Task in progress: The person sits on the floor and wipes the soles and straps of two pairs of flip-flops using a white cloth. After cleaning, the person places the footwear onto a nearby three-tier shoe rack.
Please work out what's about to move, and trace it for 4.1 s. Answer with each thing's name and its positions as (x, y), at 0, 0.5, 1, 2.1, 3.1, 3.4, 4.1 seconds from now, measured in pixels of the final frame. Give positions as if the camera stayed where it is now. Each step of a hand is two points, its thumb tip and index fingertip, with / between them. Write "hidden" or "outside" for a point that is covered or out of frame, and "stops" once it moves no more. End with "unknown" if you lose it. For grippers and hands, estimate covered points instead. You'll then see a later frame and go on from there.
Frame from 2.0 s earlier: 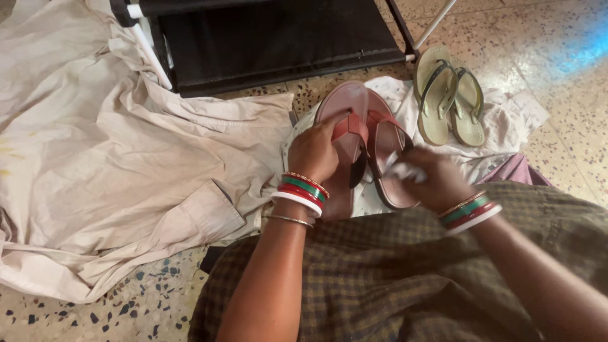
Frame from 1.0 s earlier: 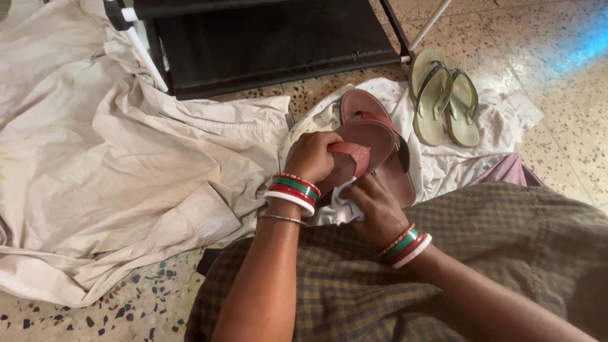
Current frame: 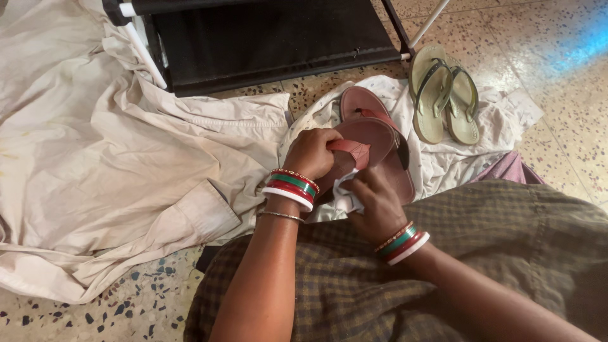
small white cloth: (346, 193) (360, 168) (350, 162) (375, 135) (335, 199) (337, 150) (354, 171)
reddish-brown flip-flop: (348, 159) (343, 158) (343, 160) (340, 156) (306, 171) stops
left hand: (330, 148)/(341, 141) (335, 147)/(341, 142) (334, 150)/(341, 142) (316, 144)/(318, 142) (324, 155)/(329, 154) (321, 146)/(327, 141) (329, 154)/(327, 144)
right hand: (347, 205)/(343, 185) (358, 176)/(353, 163) (357, 177)/(346, 157) (375, 146)/(372, 128) (335, 210)/(331, 190) (339, 161)/(334, 139) (359, 178)/(352, 157)

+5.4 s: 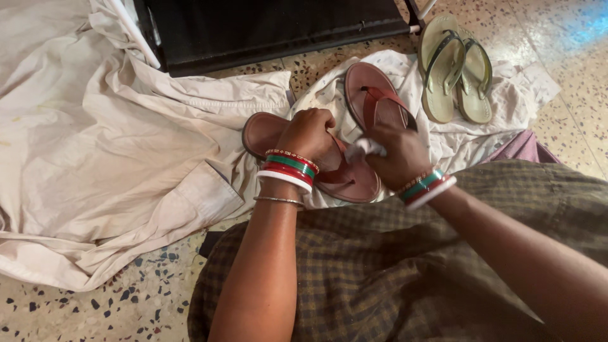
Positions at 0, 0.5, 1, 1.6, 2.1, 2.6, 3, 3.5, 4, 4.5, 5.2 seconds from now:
small white cloth: (366, 148) (360, 181) (365, 176) (356, 121) (365, 148) (336, 129) (332, 182) (338, 177) (317, 106) (325, 141) (338, 197)
reddish-brown flip-flop: (313, 157) (311, 154) (310, 159) (334, 147) (330, 147) (333, 143) (333, 140) stops
left hand: (325, 129)/(331, 124) (326, 136)/(334, 134) (324, 133)/(329, 131) (324, 133)/(313, 128) (313, 129)/(310, 128) (322, 130)/(316, 130) (327, 128)/(315, 131) (324, 126)/(313, 133) (323, 120)/(313, 128) stops
right hand: (370, 157)/(363, 138) (368, 186)/(360, 164) (374, 189)/(364, 164) (364, 137)/(362, 108) (367, 159)/(369, 130) (337, 146)/(333, 123) (340, 204)/(329, 176) (356, 186)/(338, 167) (320, 151)/(316, 134) (331, 176)/(318, 146) (347, 220)/(333, 195)

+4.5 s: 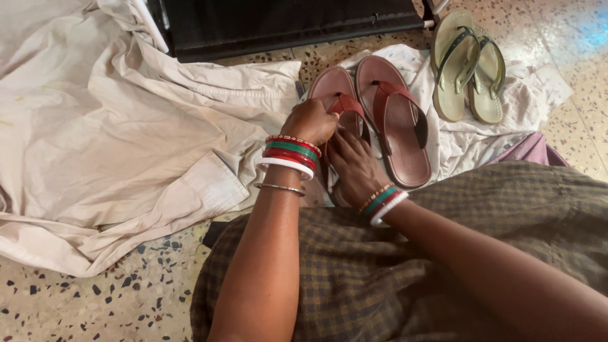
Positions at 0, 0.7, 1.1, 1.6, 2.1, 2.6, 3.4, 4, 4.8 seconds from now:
small white cloth: (335, 137) (346, 195) (350, 190) (331, 163) (344, 198) (404, 127) (401, 155) (405, 115) (397, 145)
right hand: (339, 172)/(328, 142) (354, 218)/(341, 192) (366, 198)/(352, 182) (346, 181)/(332, 155) (357, 221)/(346, 200) (420, 138)/(417, 121) (407, 179)/(399, 156) (416, 119)/(419, 106) (416, 173)/(402, 150)

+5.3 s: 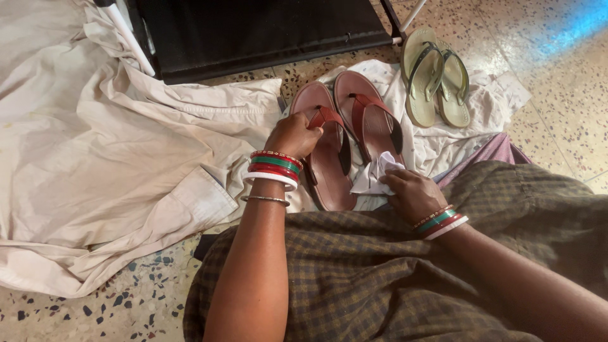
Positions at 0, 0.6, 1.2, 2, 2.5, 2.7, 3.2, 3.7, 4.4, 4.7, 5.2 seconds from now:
small white cloth: (377, 176) (365, 168) (327, 168) (326, 150) (325, 163) (325, 179) (327, 144) (328, 159) (328, 147) (321, 153) (335, 205)
left hand: (320, 129)/(307, 136) (323, 130)/(308, 137) (322, 133)/(308, 142) (323, 133)/(307, 140) (320, 132)/(306, 136) (319, 129)/(306, 135) (321, 131)/(311, 139) (325, 133)/(312, 141) (326, 132)/(312, 145) (325, 131)/(312, 146) (322, 115)/(320, 138)
right hand: (392, 194)/(382, 176) (375, 182)/(374, 166) (327, 188)/(325, 174) (333, 172)/(318, 154) (329, 199)/(321, 179) (339, 210)/(324, 188) (335, 163)/(330, 146) (335, 190)/(323, 172) (333, 164)/(325, 145) (331, 162)/(322, 142) (348, 213)/(333, 201)

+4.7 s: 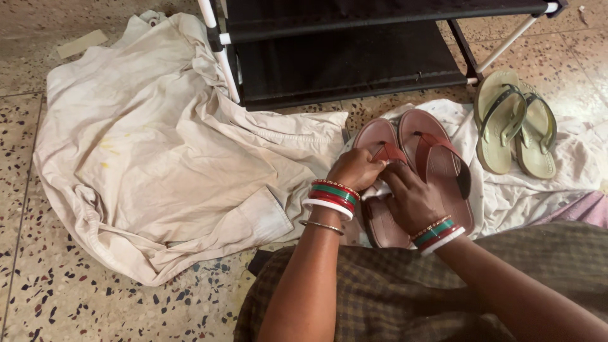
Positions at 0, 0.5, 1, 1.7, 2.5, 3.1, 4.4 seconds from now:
small white cloth: (379, 185) (387, 240) (380, 144) (368, 182) (376, 147) (364, 221) (400, 240)
left hand: (385, 163)/(370, 175) (385, 146)/(380, 168) (358, 129)/(380, 136) (354, 130)/(377, 152) (359, 126)/(373, 134) (362, 127)/(381, 148) (363, 129)/(378, 148)
right hand: (388, 196)/(382, 174) (400, 251)/(386, 235) (393, 146)/(384, 133) (368, 207)/(359, 201) (377, 171)/(370, 160) (379, 238)/(364, 230) (407, 255)/(406, 244)

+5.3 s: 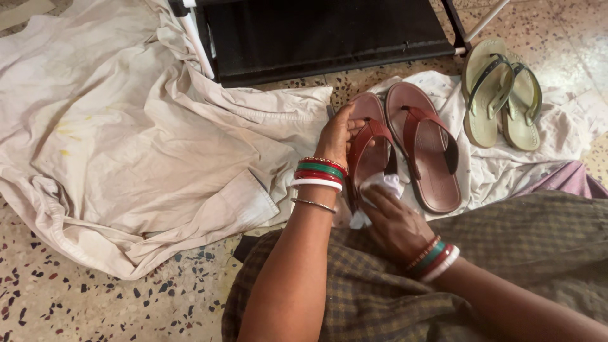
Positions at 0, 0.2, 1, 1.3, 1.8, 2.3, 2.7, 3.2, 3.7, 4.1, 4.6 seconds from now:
small white cloth: (377, 195) (384, 211) (368, 171) (367, 198) (368, 154) (369, 204) (379, 176) (359, 199) (414, 152) (419, 187) (412, 169)
reddish-brown flip-flop: (371, 157) (371, 158) (369, 160) (370, 159) (367, 165) (366, 166) (367, 169) (355, 155) (359, 166) (352, 163) (351, 169)
left hand: (350, 104)/(365, 123) (350, 103)/(365, 123) (349, 105)/(365, 125) (348, 105)/(364, 124) (345, 114)/(361, 130) (359, 122)/(371, 139) (376, 127)/(382, 136) (372, 123)/(369, 135) (359, 142)/(336, 134) (394, 188)/(383, 184) (389, 192)/(377, 177)
right hand: (371, 225)/(360, 198) (375, 243)/(369, 225) (377, 201)/(363, 173) (383, 227)/(368, 202) (378, 178)/(365, 156) (380, 238)/(368, 213) (388, 183)/(380, 158) (368, 224)/(362, 194) (420, 164)/(416, 154) (427, 208)/(420, 186) (404, 182)/(414, 164)

